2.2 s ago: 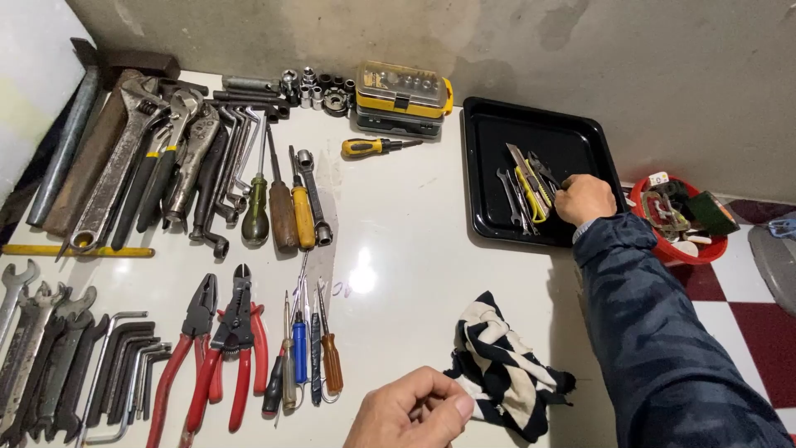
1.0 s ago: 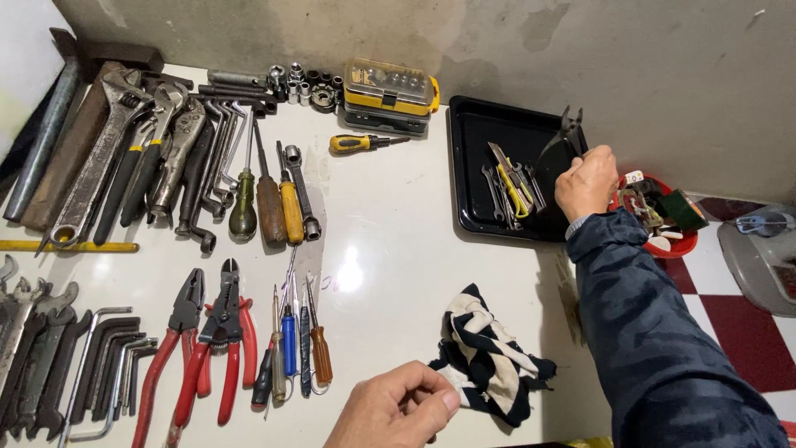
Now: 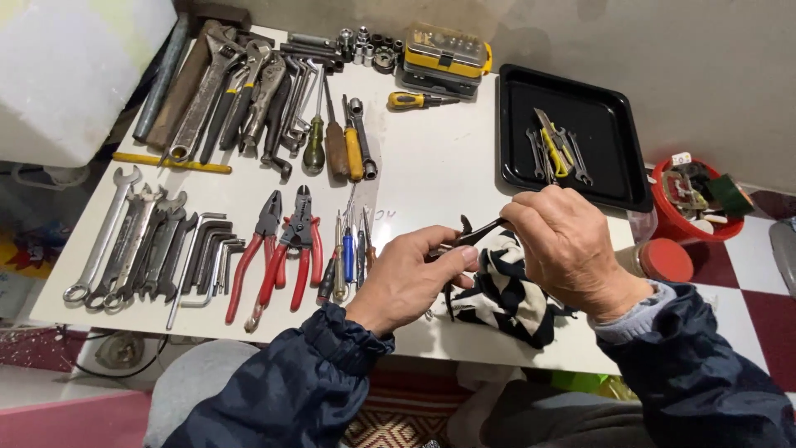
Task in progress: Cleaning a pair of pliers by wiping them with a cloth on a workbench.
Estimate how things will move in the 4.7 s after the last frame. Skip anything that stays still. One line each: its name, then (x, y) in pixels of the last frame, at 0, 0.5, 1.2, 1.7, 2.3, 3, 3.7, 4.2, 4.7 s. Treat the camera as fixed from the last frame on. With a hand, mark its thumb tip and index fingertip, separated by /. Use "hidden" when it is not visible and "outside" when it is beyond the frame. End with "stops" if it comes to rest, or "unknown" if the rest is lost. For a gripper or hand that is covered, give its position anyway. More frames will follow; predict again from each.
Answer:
dark metal slip-joint pliers: (468, 236) (454, 228) (464, 266) (444, 254) (444, 254) (433, 239) (441, 256) (440, 235) (426, 230)
black and white striped cloth: (507, 286) (507, 286) (490, 263) (488, 265) (489, 272) (500, 262) (495, 283) (483, 290) (486, 266)
left hand: (475, 249)/(475, 244) (464, 232)/(459, 228) (475, 261)/(474, 265) (451, 256)/(453, 260) (455, 254)/(452, 252) (443, 242)/(437, 234) (448, 260)/(450, 250) (452, 236)/(457, 248) (422, 220)/(440, 239)
right hand: (505, 214)/(503, 218) (495, 302)/(497, 254) (480, 243)/(478, 212) (480, 240)/(480, 218) (491, 258)/(478, 223) (506, 242)/(508, 208) (487, 277)/(477, 245) (461, 275)/(461, 252) (489, 243)/(485, 219)

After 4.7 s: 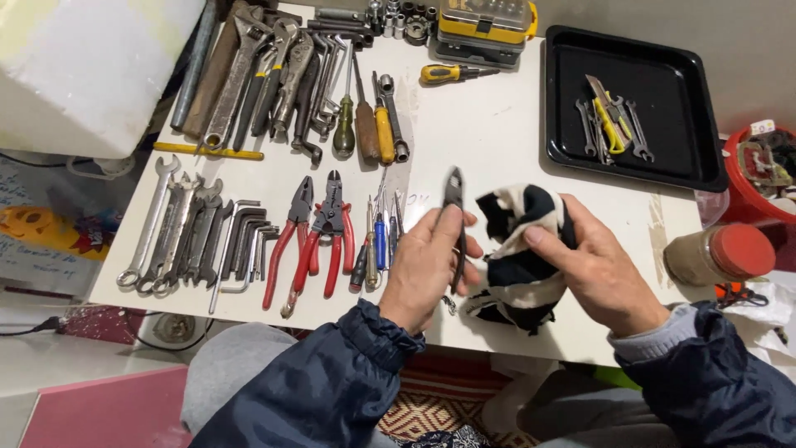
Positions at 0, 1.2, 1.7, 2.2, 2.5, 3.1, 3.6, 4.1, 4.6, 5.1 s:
dark metal slip-joint pliers: (458, 218) (479, 258) (472, 249) (484, 240) (476, 261) (479, 241) (484, 237) (473, 231) stops
black and white striped cloth: (524, 255) (506, 251) (515, 255) (522, 247) (501, 266) (492, 254) (494, 258) (488, 256) (497, 258) (508, 272)
left hand: (453, 207)/(474, 226) (461, 218)/(491, 281) (485, 246)/(493, 265) (453, 207)/(481, 220) (452, 204)/(492, 229) (450, 210)/(496, 243) (447, 222)/(500, 234) (434, 216)/(480, 219) (445, 228)/(482, 233) (431, 206)/(480, 210)
right hand: (527, 231)/(523, 205) (499, 237)/(508, 235) (502, 229)/(502, 206) (527, 209)/(532, 204) (495, 258)/(493, 244) (487, 252)/(478, 238) (482, 249)/(481, 229) (477, 246)/(472, 228) (484, 237)/(479, 213) (486, 254)/(481, 229)

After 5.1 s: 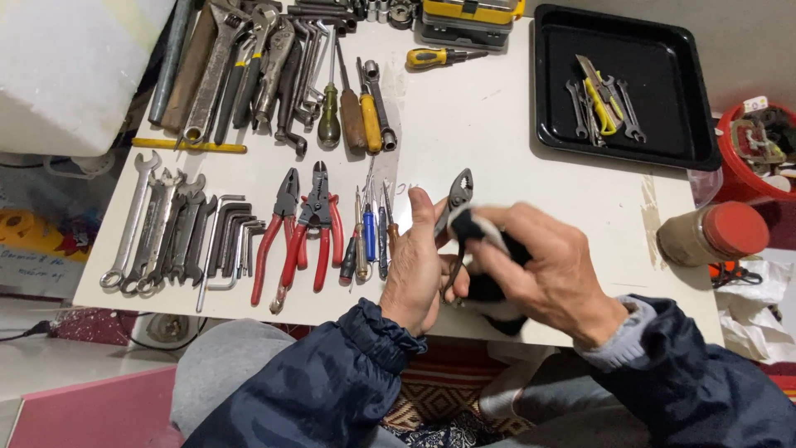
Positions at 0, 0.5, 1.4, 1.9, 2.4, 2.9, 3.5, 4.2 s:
dark metal slip-joint pliers: (454, 220) (450, 219) (456, 219) (467, 238) (472, 235) (479, 240) (461, 256) (479, 253)
black and white striped cloth: (493, 259) (507, 252) (504, 264) (501, 264) (520, 242) (515, 248) (479, 248) (511, 254)
left hand: (413, 194)/(466, 197) (414, 189)/(460, 197) (450, 207)/(459, 198) (465, 217)/(488, 213) (465, 211)/(496, 224) (456, 205)/(496, 266) (437, 203)/(489, 212) (456, 212)/(508, 230)
right hand: (470, 241)/(464, 216) (493, 222)/(489, 199) (494, 241)/(488, 226) (488, 234)/(485, 218) (526, 208)/(530, 181) (503, 224)/(506, 199) (474, 259)/(475, 229) (496, 228)/(497, 212)

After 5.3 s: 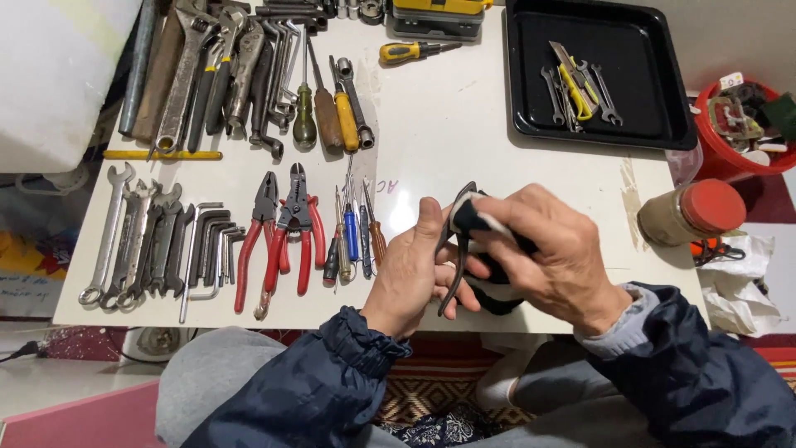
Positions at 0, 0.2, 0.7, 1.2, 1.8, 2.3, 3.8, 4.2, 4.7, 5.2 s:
dark metal slip-joint pliers: (458, 234) (458, 232) (453, 224) (452, 225) (446, 230) (453, 224) (460, 239) (464, 245) (470, 245) (480, 253)
black and white striped cloth: (493, 249) (499, 264) (514, 274) (504, 269) (490, 261) (518, 269) (501, 258) (498, 260) (503, 249) (513, 235)
left hand: (429, 202)/(486, 237) (449, 209)/(477, 231) (457, 222)/(464, 205) (459, 224)/(461, 212) (464, 234)/(470, 223) (455, 226)/(462, 213) (473, 244)/(475, 244) (477, 251)/(480, 252) (480, 248)/(484, 244) (480, 258)/(488, 253)
right hand: (483, 228)/(475, 206) (478, 247)/(467, 231) (475, 241)/(469, 231) (494, 247)/(486, 210) (475, 232)/(458, 213) (508, 231)/(497, 202) (492, 228)/(488, 209) (489, 238)/(488, 216) (500, 239)/(504, 212) (522, 208)/(533, 185)

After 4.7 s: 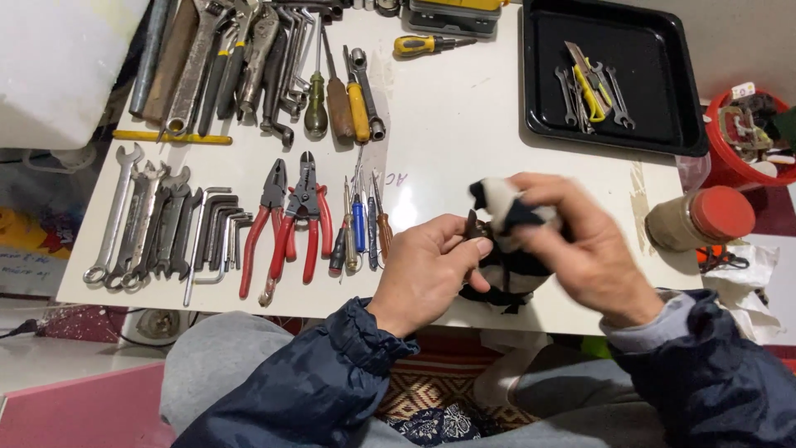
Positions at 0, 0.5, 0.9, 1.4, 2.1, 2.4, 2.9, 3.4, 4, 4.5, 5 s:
dark metal slip-joint pliers: (479, 239) (488, 246) (497, 254) (496, 259) (494, 267) (496, 256) (497, 249) (489, 234) (480, 236) (482, 234) (493, 227)
black and white striped cloth: (512, 244) (523, 230) (519, 248) (494, 256) (515, 259) (524, 250) (532, 254) (538, 247) (502, 261) (501, 263) (519, 254)
left hand: (489, 242)/(493, 238) (489, 252)/(496, 248) (493, 264)/(497, 258) (461, 257)/(463, 251) (493, 251)/(494, 259) (496, 246)/(505, 253) (515, 264)/(480, 231) (493, 248)/(489, 268) (482, 238)/(476, 267) (483, 242)/(490, 266) (498, 238)/(495, 271)
right hand: (510, 233)/(515, 207) (533, 204)/(545, 181) (498, 212)/(502, 185) (477, 249)/(465, 231) (501, 234)/(496, 215) (531, 198)/(528, 186) (515, 228)/(532, 198) (559, 185)/(574, 171) (504, 232)/(502, 203) (505, 228)/(501, 207) (542, 196)/(537, 174)

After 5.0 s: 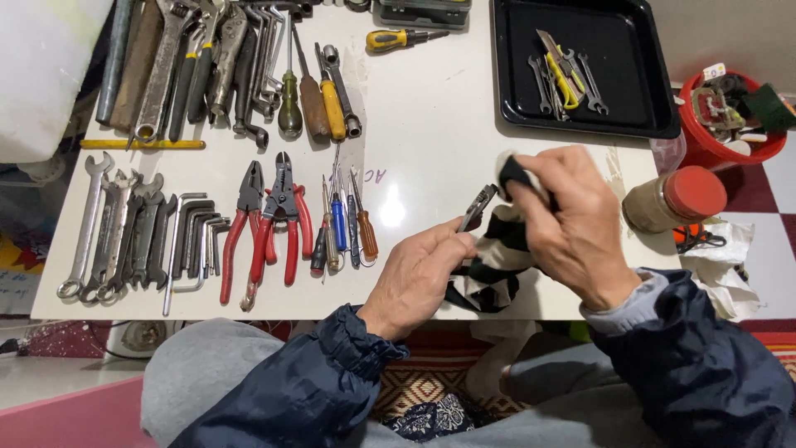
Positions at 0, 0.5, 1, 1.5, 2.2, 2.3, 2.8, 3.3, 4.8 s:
dark metal slip-joint pliers: (471, 217) (463, 214) (456, 222) (462, 218) (466, 221) (463, 220) (451, 227) (446, 230) (471, 240)
black and white striped cloth: (500, 243) (480, 245) (474, 250) (514, 232) (516, 245) (512, 241) (487, 247) (487, 248) (496, 257)
left hand: (476, 227)/(475, 261) (468, 230)/(460, 264) (461, 230)/(457, 262) (460, 219)/(468, 247) (461, 222)/(471, 233) (458, 219)/(463, 216) (445, 216)/(458, 212) (446, 210)/(467, 214) (470, 232)/(468, 219)
right hand: (520, 183)/(514, 162) (493, 195)/(475, 184) (480, 217)/(462, 206) (526, 177)/(513, 153) (519, 188)/(501, 171) (518, 187)/(502, 169) (499, 200)/(485, 176) (490, 202)/(480, 177) (487, 211)/(472, 196)

